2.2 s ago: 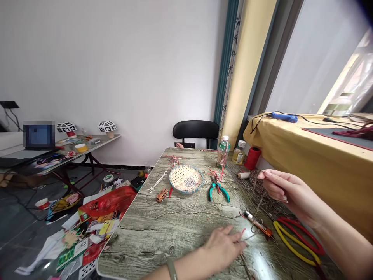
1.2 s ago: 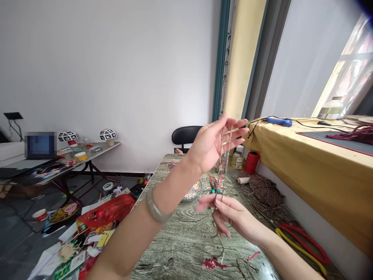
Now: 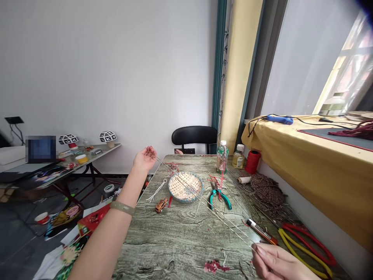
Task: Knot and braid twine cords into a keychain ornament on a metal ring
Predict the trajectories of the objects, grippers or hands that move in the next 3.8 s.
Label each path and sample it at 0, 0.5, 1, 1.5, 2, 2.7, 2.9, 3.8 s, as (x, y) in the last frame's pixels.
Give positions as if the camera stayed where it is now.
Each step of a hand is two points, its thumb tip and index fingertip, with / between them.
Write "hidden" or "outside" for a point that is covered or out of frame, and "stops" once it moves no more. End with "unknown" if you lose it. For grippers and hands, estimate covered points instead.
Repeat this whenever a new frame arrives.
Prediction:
brown twine cord: (204, 202) (206, 209) (200, 213) (187, 207) (206, 220) (238, 234) (240, 235) (246, 239)

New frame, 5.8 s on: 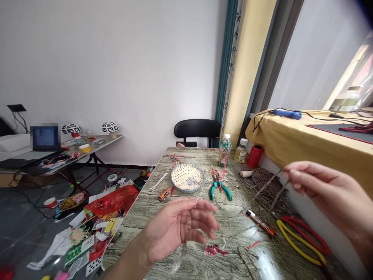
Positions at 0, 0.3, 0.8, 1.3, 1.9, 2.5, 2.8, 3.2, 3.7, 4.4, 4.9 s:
brown twine cord: (256, 198) (225, 232) (253, 241) (171, 200) (180, 223) (175, 226) (176, 226) (180, 226) (176, 225) stops
brown twine cord with frayed end: hidden hidden hidden hidden hidden (295, 174) (262, 181) (259, 178) (258, 132) (242, 158) (202, 180)
left hand: (198, 201)/(215, 212) (214, 191)/(226, 187) (200, 185)/(207, 191) (145, 149)/(153, 155) (183, 186)/(177, 198) (182, 207)/(178, 215) (186, 211)/(185, 214) (189, 209)/(189, 212) (252, 163)/(251, 142) (179, 145)/(179, 151) (199, 147)/(203, 155)
right hand: (291, 174)/(287, 170) (247, 235)/(243, 237) unknown

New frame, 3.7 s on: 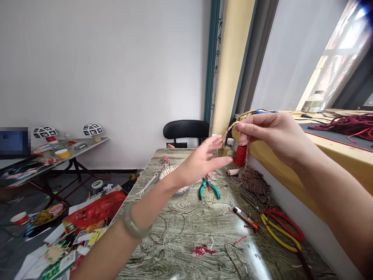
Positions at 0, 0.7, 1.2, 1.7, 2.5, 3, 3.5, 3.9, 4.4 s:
brown twine cord with frayed end: (236, 132) (225, 157) (184, 181) (201, 190) (229, 172) (224, 179) (227, 174) (224, 181) (238, 213)
left hand: (231, 162)/(230, 142) (163, 147)/(162, 153) (181, 148)/(184, 156) (184, 150)/(188, 163) (224, 182)/(228, 193) (217, 186)/(231, 196) (220, 196)/(226, 202) (220, 204)/(226, 215) (242, 244)/(244, 265)
right hand: (240, 125)/(238, 134) (279, 155)/(276, 156) (233, 184)/(218, 177) (208, 197)/(202, 198) (230, 152)/(232, 150) (235, 151)/(233, 151) (241, 138)/(237, 139) (234, 141)/(229, 142) (231, 166)/(225, 165)

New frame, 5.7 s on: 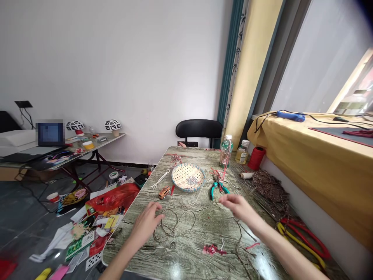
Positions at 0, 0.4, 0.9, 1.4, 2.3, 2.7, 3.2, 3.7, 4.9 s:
brown twine cord with frayed end: (239, 233) (238, 216) (240, 206) (237, 201) (243, 218) (237, 216) (232, 213) (230, 211) (236, 209)
red cord with metal ring: (226, 169) (226, 169) (226, 161) (233, 154) (230, 170) (230, 173) (229, 173) (230, 174) (231, 179)
left hand: (162, 215)/(162, 213) (188, 187)/(188, 186) (220, 171)/(220, 171) (223, 167)/(231, 179) (224, 183)/(227, 185) (227, 186)/(229, 187) (230, 188)/(227, 185) (231, 189)/(226, 183) (239, 205)/(244, 214)
right hand: (218, 200)/(216, 201) (224, 179)/(223, 177) (219, 172)/(217, 172) (233, 169)/(228, 176) (236, 189)/(236, 183) (230, 190)/(231, 184) (230, 193)/(232, 183) (233, 191)/(231, 191) (239, 207)/(242, 213)

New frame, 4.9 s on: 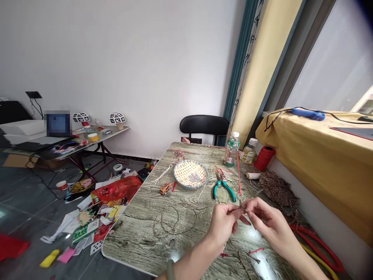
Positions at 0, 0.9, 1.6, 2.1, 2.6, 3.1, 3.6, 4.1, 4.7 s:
brown twine cord: (174, 220) (174, 220) (175, 220) (177, 207) (156, 128) (200, 209) (192, 208) (197, 209) (197, 205)
brown twine cord with frayed end: (242, 212) (227, 217) (228, 220) (229, 222) (229, 222) (229, 221) (231, 224) (231, 217) (229, 220)
red cord with metal ring: (240, 180) (231, 174) (231, 173) (230, 172) (231, 171) (230, 171) (231, 172) (232, 172) (232, 180)
left hand: (245, 208)/(250, 217) (232, 232)/(226, 218) (175, 202)/(174, 199) (171, 165)/(168, 166) (166, 53)/(165, 41) (224, 189)/(226, 189) (230, 199)/(229, 193) (233, 222)/(227, 215) (232, 214)/(232, 214)
right hand: (246, 210)/(248, 217) (229, 193)/(227, 190) unknown

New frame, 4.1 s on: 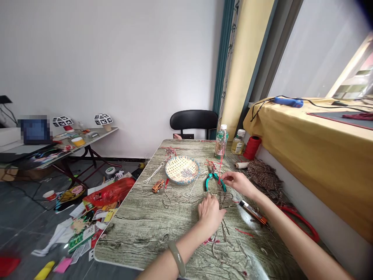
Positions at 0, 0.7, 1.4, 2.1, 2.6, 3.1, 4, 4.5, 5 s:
brown twine cord: (189, 202) (190, 199) (192, 202) (191, 197) (190, 197) (185, 197) (183, 195) (185, 197) (186, 190)
brown twine cord with frayed end: (223, 206) (220, 209) (223, 212) (231, 206) (232, 209) (223, 216) (223, 202) (229, 210) (225, 188)
red cord with metal ring: (221, 163) (222, 171) (224, 172) (226, 168) (226, 166) (225, 164) (225, 164) (229, 167) (227, 154)
left hand: (224, 210)/(219, 205) (222, 203)/(223, 203) (220, 220)/(220, 221) (233, 197)/(235, 200) (225, 180)/(227, 197) (226, 176)/(232, 183) (228, 178)/(231, 188) (232, 181)/(239, 185) (229, 165)/(236, 169)
right hand: (222, 180)/(220, 178) (224, 193)/(220, 193) (221, 207)/(222, 212) (234, 218)/(231, 213) (236, 241)/(234, 239) unknown

